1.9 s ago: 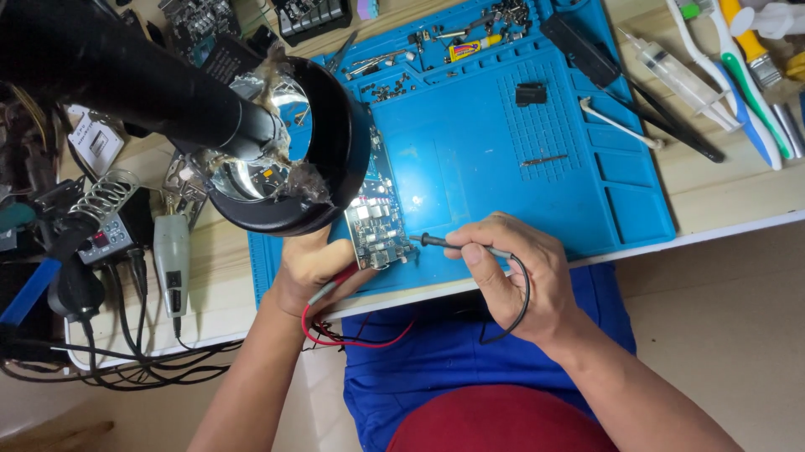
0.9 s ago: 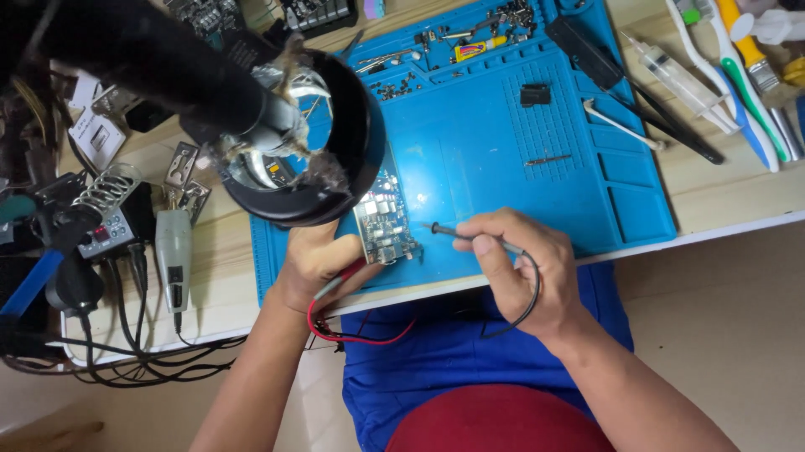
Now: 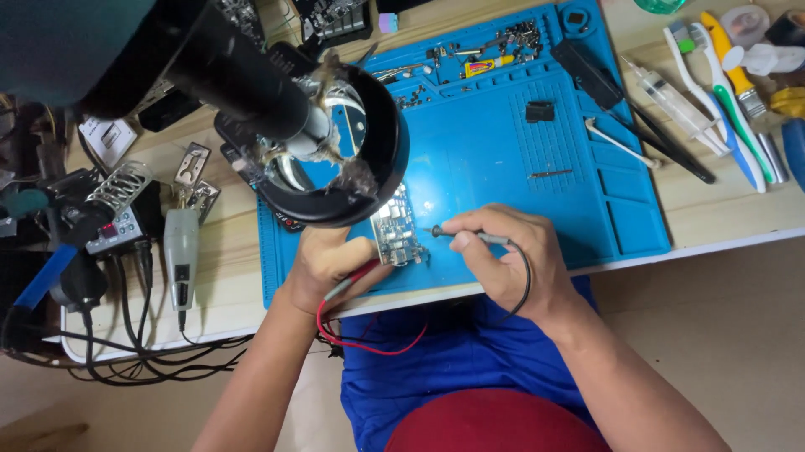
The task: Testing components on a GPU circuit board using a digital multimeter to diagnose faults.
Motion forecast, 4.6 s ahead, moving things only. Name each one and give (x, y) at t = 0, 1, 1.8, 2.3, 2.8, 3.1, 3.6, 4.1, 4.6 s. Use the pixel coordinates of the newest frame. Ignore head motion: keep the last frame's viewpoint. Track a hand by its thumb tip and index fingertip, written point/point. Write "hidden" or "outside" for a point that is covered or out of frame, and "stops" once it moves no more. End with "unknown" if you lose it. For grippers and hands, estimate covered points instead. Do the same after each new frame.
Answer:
grey multimeter probe with black lead: (470, 235) (484, 213) (478, 236) (475, 243) (470, 233) (472, 240) (475, 238) (472, 226) (470, 237)
left hand: (393, 245)/(378, 254) (405, 254)/(388, 254) (396, 243)/(392, 250) (407, 241)/(396, 247) stops
right hand: (459, 228)/(447, 233) (470, 214)/(461, 211) (469, 226)/(455, 234) (464, 232)/(451, 238) (465, 231)/(450, 234) (464, 234)/(450, 235) (467, 233)/(451, 237) (467, 226)/(450, 217) (461, 237)/(449, 234)

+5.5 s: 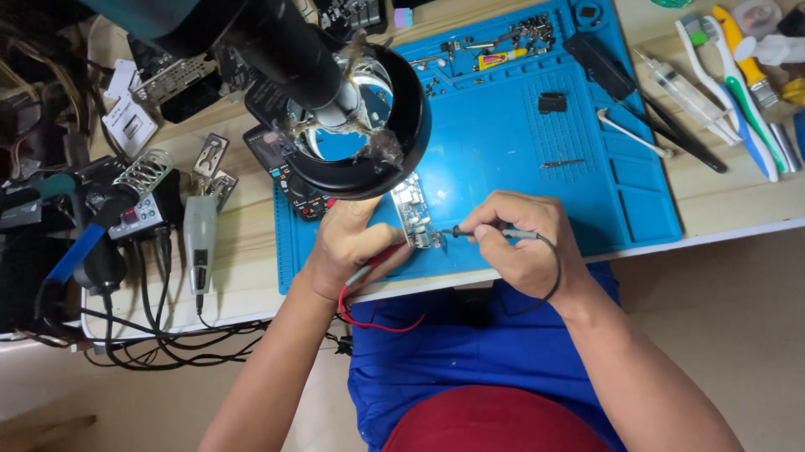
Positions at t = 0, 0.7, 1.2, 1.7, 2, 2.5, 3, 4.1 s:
grey multimeter probe with black lead: (492, 232) (484, 214) (480, 219) (484, 228) (487, 227) (491, 233) (493, 235) (485, 229)
right hand: (477, 226)/(463, 227) (473, 211)/(461, 202) (466, 216)/(451, 212) (471, 223)/(456, 224) (473, 221)/(458, 223) (474, 223)/(461, 229) (476, 227)/(462, 233) (473, 225)/(458, 227)

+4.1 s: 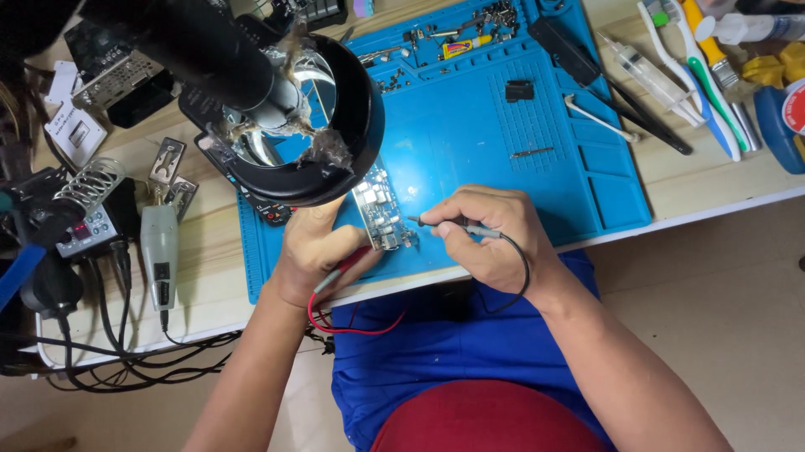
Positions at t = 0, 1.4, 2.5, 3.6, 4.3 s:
grey multimeter probe with black lead: (454, 226) (458, 230) (459, 225) (452, 220) (462, 211)
right hand: (442, 223)/(427, 225) (444, 224)/(430, 228) (446, 221)/(432, 226) (440, 218)/(426, 217) (446, 217)/(433, 204)

